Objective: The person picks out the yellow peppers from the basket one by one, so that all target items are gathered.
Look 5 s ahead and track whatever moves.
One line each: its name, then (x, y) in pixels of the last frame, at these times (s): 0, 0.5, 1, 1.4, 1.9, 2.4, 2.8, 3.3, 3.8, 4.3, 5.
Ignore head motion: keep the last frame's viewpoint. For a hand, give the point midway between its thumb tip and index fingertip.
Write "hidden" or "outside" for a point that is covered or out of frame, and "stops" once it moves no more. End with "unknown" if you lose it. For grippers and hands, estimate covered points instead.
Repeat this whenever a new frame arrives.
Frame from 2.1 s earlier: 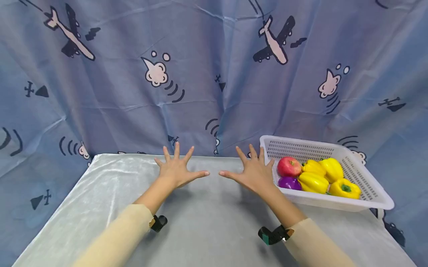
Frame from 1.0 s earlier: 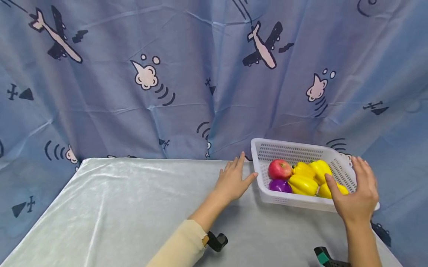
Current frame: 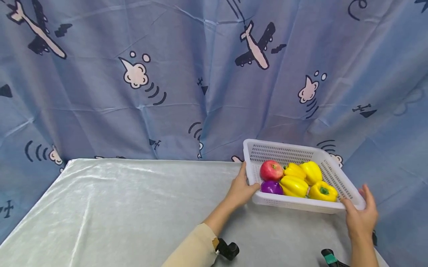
white plastic basket: (302, 178) (296, 174) (270, 165) (248, 165) (215, 166) (203, 171) stops
yellow bell pepper: (294, 186) (286, 184) (265, 178) (243, 177) (215, 179) (202, 182) (201, 182) (202, 183) stops
yellow bell pepper: (323, 193) (317, 189) (294, 181) (272, 179) (244, 182) (230, 185) stops
yellow bell pepper: (294, 172) (288, 169) (266, 160) (245, 160) (219, 162) (206, 167) (205, 167) (209, 168) stops
left hand: (259, 171) (250, 170) (227, 168) (202, 168) (169, 169) (156, 172) (156, 170) (155, 172) (178, 160) (211, 168) (220, 184)
right hand: (363, 190) (354, 185) (325, 176) (301, 173) (271, 175) (257, 181) (260, 162) (258, 166) stops

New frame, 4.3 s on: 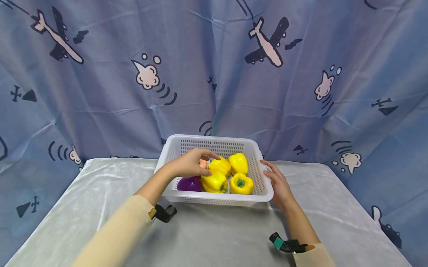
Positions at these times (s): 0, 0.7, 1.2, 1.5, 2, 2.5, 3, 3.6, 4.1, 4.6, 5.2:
yellow bell pepper: (214, 182) (216, 182) (216, 182) (217, 182) (218, 176) (217, 171) (201, 162) (189, 164) (175, 156) (156, 150) (131, 156)
left hand: (222, 167) (231, 183) (229, 184) (229, 182) (230, 174) (228, 167) (210, 161) (196, 160) (180, 153) (162, 147) (138, 150)

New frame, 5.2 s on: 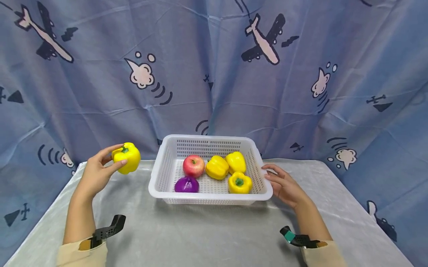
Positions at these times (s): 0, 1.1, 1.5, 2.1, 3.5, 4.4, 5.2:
yellow bell pepper: (126, 158) (141, 168) (141, 168) (134, 165) (145, 169) stops
left hand: (133, 151) (147, 162) (146, 162) (141, 159) (151, 162) (189, 153) (240, 167)

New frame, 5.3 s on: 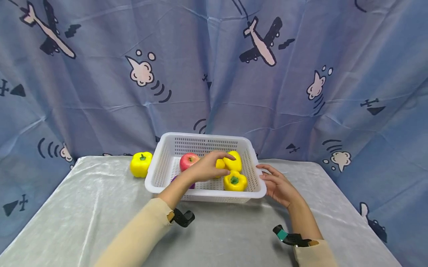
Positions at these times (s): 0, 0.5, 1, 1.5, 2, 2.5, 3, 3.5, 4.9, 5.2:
yellow bell pepper: (235, 182) (235, 182) (235, 181) (233, 178) (225, 169) (212, 166) (188, 165) (168, 161) (150, 156) (148, 155)
left hand: (239, 166) (253, 173) (251, 182) (248, 177) (238, 165) (224, 163) (201, 160) (181, 157) (160, 154) (157, 153)

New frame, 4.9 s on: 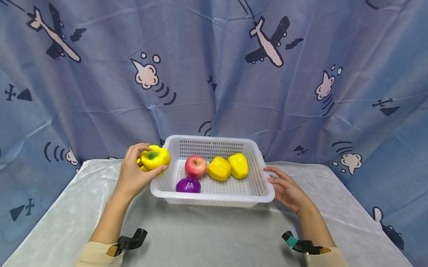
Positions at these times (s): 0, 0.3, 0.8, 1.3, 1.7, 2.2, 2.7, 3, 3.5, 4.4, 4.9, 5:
yellow bell pepper: (155, 159) (153, 158) (152, 156) (143, 154) (130, 153) (118, 155) (118, 160) (118, 165) (119, 168) (119, 171) stops
left hand: (165, 158) (162, 156) (161, 153) (150, 151) (138, 150) (126, 151) (127, 156) (127, 161) (127, 164) (128, 167) (125, 162) (125, 159)

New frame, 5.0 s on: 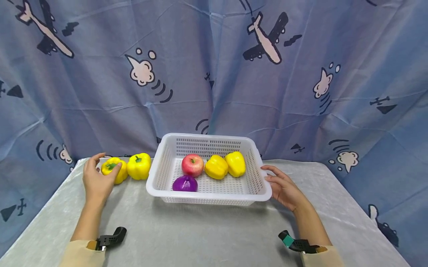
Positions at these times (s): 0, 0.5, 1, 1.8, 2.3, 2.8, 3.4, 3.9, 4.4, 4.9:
yellow bell pepper: (216, 167) (216, 167) (216, 167) (216, 167) (216, 167) (218, 168) (219, 169) (220, 169) (221, 168) (225, 158)
left hand: (120, 158) (129, 141) (177, 128) (224, 140) (232, 149) (231, 155) (233, 163) (231, 164) (230, 166) (233, 159)

